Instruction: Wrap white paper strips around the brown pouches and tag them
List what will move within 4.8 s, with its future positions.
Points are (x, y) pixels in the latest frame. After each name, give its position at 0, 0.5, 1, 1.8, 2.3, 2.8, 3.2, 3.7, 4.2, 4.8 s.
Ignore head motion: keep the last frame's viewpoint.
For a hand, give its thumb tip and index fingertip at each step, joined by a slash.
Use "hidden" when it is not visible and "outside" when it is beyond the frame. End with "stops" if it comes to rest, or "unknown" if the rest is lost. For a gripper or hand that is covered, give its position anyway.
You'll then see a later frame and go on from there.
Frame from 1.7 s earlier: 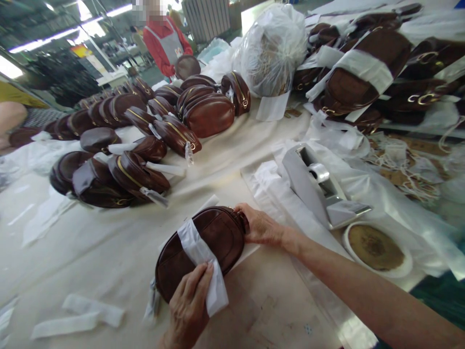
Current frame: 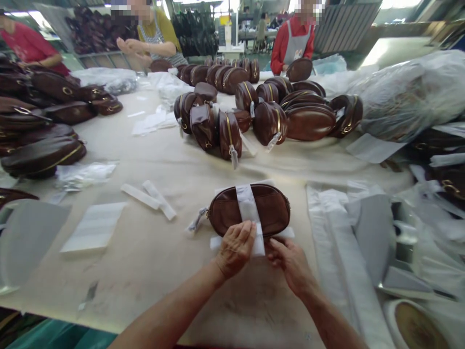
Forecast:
brown oval leather pouch: (249, 210) (249, 209) (249, 209) (249, 211) (248, 210) (249, 211) (249, 211) (250, 210) (250, 211) (253, 219)
white paper wrapping strip: (249, 214) (250, 214) (250, 215) (250, 213) (251, 220) (252, 222) (250, 216) (250, 214) (251, 221) (252, 230)
left hand: (249, 237)/(256, 225) (251, 239)/(259, 223) (253, 240)/(259, 227) (253, 242)/(258, 228) (253, 239)/(259, 229) (252, 240)/(259, 228) (256, 238)/(259, 228) (254, 243)/(259, 229) (253, 238)/(259, 228) (252, 247)/(258, 237)
right hand: (269, 241)/(270, 242) (269, 236)/(273, 236) (267, 237)/(272, 239) (256, 241)/(261, 247) (279, 269)/(272, 262) (274, 267)/(262, 258) (267, 266)/(257, 264) (268, 263)/(253, 257) (270, 270)/(258, 273) (263, 294)/(254, 307)

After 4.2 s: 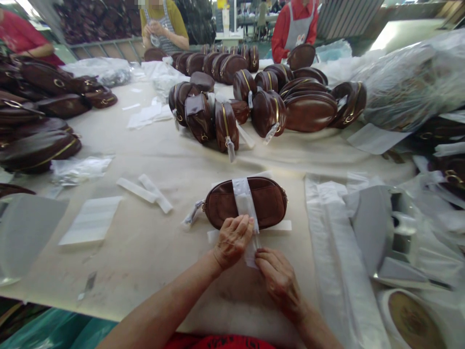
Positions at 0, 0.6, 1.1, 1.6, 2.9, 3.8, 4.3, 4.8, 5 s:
brown oval leather pouch: (246, 204) (249, 212) (249, 212) (248, 209) (249, 207) (249, 208) (251, 211) (245, 210) (245, 210)
white paper wrapping strip: (247, 213) (247, 222) (246, 223) (244, 210) (246, 201) (247, 200) (250, 204) stops
left hand: (249, 230)/(255, 220) (247, 238)/(254, 229) (243, 242)/(253, 231) (244, 241)/(252, 235) (249, 240)/(256, 233) (249, 242)/(255, 231) (251, 240)/(256, 232) stops
right hand: (264, 261)/(253, 264) (256, 284)/(248, 296) (254, 276)/(243, 282) (250, 234)/(240, 238) (247, 214)/(248, 221) (248, 208)/(253, 215) (318, 231)/(322, 227) unknown

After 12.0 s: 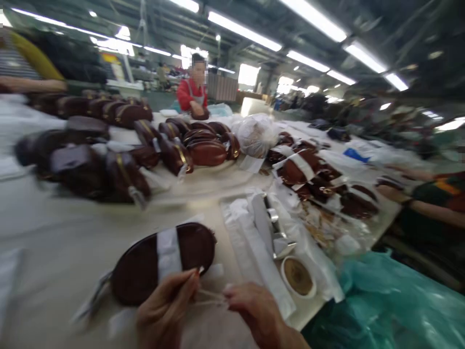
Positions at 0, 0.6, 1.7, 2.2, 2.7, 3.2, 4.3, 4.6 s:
brown hang tag with white string: (217, 300) (203, 298) outside outside (147, 336) (105, 265) (105, 269) (107, 270)
left hand: (198, 280)/(195, 279) (184, 272)/(184, 282) (168, 339)/(172, 341) (99, 330)/(103, 308) (108, 286)/(120, 277) (111, 277)/(123, 264) (109, 280)/(115, 265) (109, 281)/(120, 269)
right hand: (235, 316)/(225, 313) (238, 304)/(224, 302) (171, 348)/(173, 347) outside (140, 330)/(150, 321) (102, 267)/(117, 268) stops

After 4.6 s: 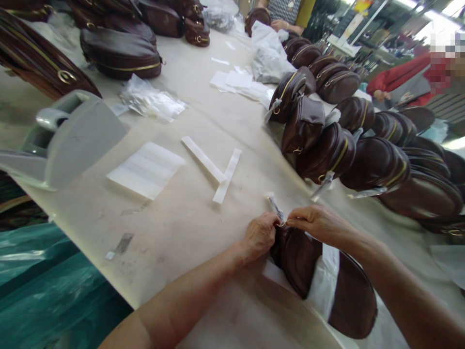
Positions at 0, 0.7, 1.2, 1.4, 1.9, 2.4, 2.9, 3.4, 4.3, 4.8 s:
brown hang tag with white string: (284, 224) (282, 224) (281, 223) (281, 223) (277, 223) stops
left hand: (271, 226)/(281, 227) (272, 225)/(282, 223) (270, 226)/(280, 226) (271, 226)/(280, 227) (269, 227)/(277, 228) (270, 225)/(271, 227) (272, 227)/(275, 228) (271, 227)/(272, 227) (271, 226)/(274, 223) (272, 226)/(281, 226)
right hand: (288, 222)/(290, 230) (287, 222)/(289, 231) (285, 221)/(287, 230) (285, 221)/(287, 229) (282, 222)/(278, 226) (279, 223)/(275, 230) (280, 222)/(275, 229) (279, 222)/(277, 229) (283, 223)/(276, 228) (280, 222)/(279, 225)

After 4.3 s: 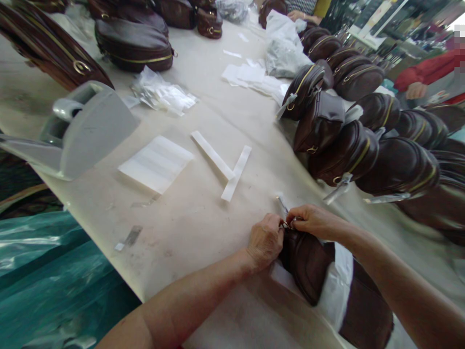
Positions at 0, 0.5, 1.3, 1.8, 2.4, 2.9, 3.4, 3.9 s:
brown hang tag with white string: (286, 225) (285, 224) (287, 228) (283, 227) (284, 225) (285, 225) (315, 248) (316, 248)
left hand: (281, 227)/(284, 225) (281, 228)/(290, 228) (281, 230)/(285, 232) (277, 227)/(282, 226) (282, 229)/(285, 229) (280, 228)/(280, 230) (271, 209)/(272, 211) (271, 212)/(271, 212)
right hand: (294, 225)/(286, 230) (290, 224)/(289, 227) (298, 228)/(288, 231) (288, 227)/(285, 234) (288, 226)/(284, 231) (290, 222)/(285, 226) stops

